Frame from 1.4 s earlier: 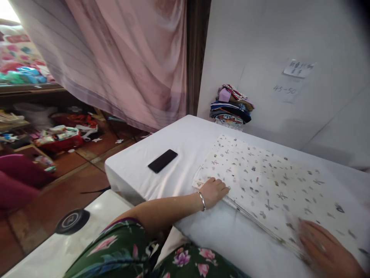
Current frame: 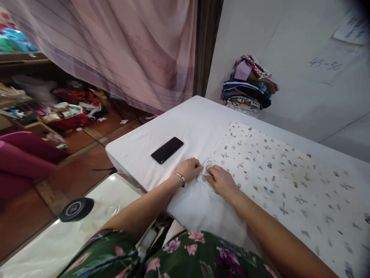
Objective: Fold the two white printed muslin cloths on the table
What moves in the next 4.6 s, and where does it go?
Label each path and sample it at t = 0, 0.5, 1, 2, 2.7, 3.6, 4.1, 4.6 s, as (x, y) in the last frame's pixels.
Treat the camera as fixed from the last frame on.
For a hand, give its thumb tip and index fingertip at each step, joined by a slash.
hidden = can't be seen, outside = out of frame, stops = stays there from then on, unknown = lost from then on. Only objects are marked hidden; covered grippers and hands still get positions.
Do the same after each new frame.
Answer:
white printed muslin cloth: (276, 168) (273, 166) (271, 164) (281, 172) (275, 173) (275, 167) (268, 167) (267, 168)
left hand: (201, 167)/(199, 170) (201, 168)/(200, 171) (202, 166)/(200, 172) (202, 167)/(200, 168) (211, 162)/(206, 162) (210, 158)/(206, 156) (207, 159)/(204, 156) (211, 156)/(204, 151)
right hand: (206, 176)/(207, 176) (207, 173)/(205, 175) (207, 173)/(205, 173) (201, 186)/(198, 179) (202, 197)/(201, 187) (265, 190)/(262, 176) (349, 231)/(356, 225) (326, 200)/(330, 194)

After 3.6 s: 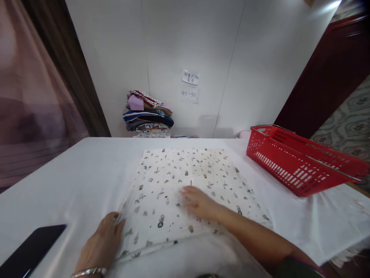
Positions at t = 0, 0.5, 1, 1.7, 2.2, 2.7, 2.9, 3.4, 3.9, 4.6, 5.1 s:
left hand: (122, 219)/(120, 218) (120, 222)/(117, 221) (123, 215)/(116, 212) (149, 153)/(144, 158) (151, 150)/(149, 151) unknown
right hand: (187, 207)/(181, 195) (239, 186)/(240, 179) (225, 175)/(226, 169) (220, 153)/(223, 152) (221, 151)/(222, 152) (216, 145)/(219, 142) (213, 149)/(215, 144) (218, 165)/(220, 161) (241, 175)/(241, 172) (264, 208)/(259, 203) (263, 205)/(260, 204)

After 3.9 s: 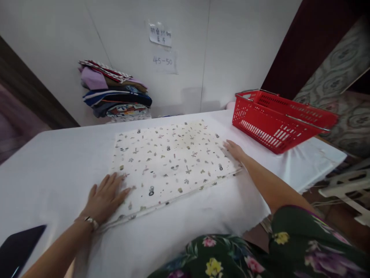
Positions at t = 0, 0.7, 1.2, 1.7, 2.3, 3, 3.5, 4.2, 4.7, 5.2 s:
left hand: (125, 191)/(128, 178) (148, 213)/(150, 202) (148, 212)/(150, 201) (147, 210)/(148, 204) (145, 210)/(147, 205) (148, 210)/(150, 202) (151, 207)/(153, 202) (151, 207)/(153, 203) (160, 208)/(161, 203) (170, 205)/(169, 198)
right hand: (225, 145)/(225, 142) (245, 170)/(241, 166) (245, 168)/(242, 167) (248, 172)/(245, 172) (245, 171)/(241, 170) (238, 176)/(233, 173) (228, 176)/(223, 174) (227, 180)/(223, 178) (211, 183)/(206, 182) (190, 191)/(186, 191)

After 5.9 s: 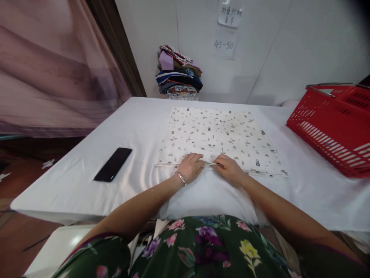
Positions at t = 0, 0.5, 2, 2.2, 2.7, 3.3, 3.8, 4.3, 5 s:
left hand: (203, 167)/(204, 165) (196, 166)/(198, 167) (182, 166)/(184, 164) (179, 164)/(179, 163) (173, 165)/(176, 165) (164, 163)/(168, 163) (163, 163)/(167, 163) (161, 164)/(166, 162) (147, 162)/(149, 164)
right hand: (215, 165)/(213, 167) (212, 168)/(209, 168) (190, 164)/(188, 165) (190, 163)/(189, 165) (182, 166)/(180, 164) (177, 166)/(173, 162) (174, 166)/(171, 163) (173, 166)/(172, 167) (171, 167)/(168, 168)

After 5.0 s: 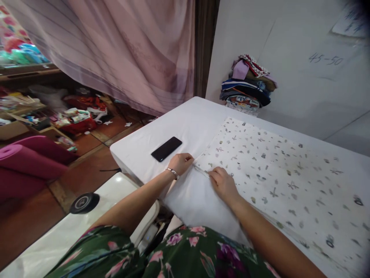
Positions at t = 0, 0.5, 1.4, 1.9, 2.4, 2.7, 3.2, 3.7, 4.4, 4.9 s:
white printed muslin cloth: (272, 166) (272, 166) (267, 159) (268, 159) (268, 158) (270, 158) (274, 157) (275, 158) (275, 158) (279, 160)
left hand: (192, 160)/(193, 161) (196, 162)/(194, 163) (195, 160)/(198, 154) (200, 165)/(197, 166) (202, 166)/(198, 164) (201, 167)/(198, 165) (199, 166)/(198, 166) (205, 169)/(207, 170) (198, 166)/(197, 166) (202, 162)/(202, 161)
right hand: (211, 176)/(207, 175) (201, 169)/(201, 168) (201, 163)/(202, 163) (211, 156)/(208, 155) (214, 152)/(212, 151) (218, 154)/(215, 153) (232, 154)/(230, 152) (230, 155)/(228, 153) (230, 156)/(227, 155) (238, 155)/(235, 155)

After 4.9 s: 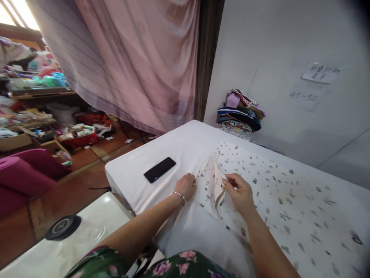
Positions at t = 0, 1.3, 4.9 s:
white printed muslin cloth: (265, 188) (253, 185) (254, 183)
right hand: (225, 180)/(223, 180) (194, 188)/(190, 187) outside

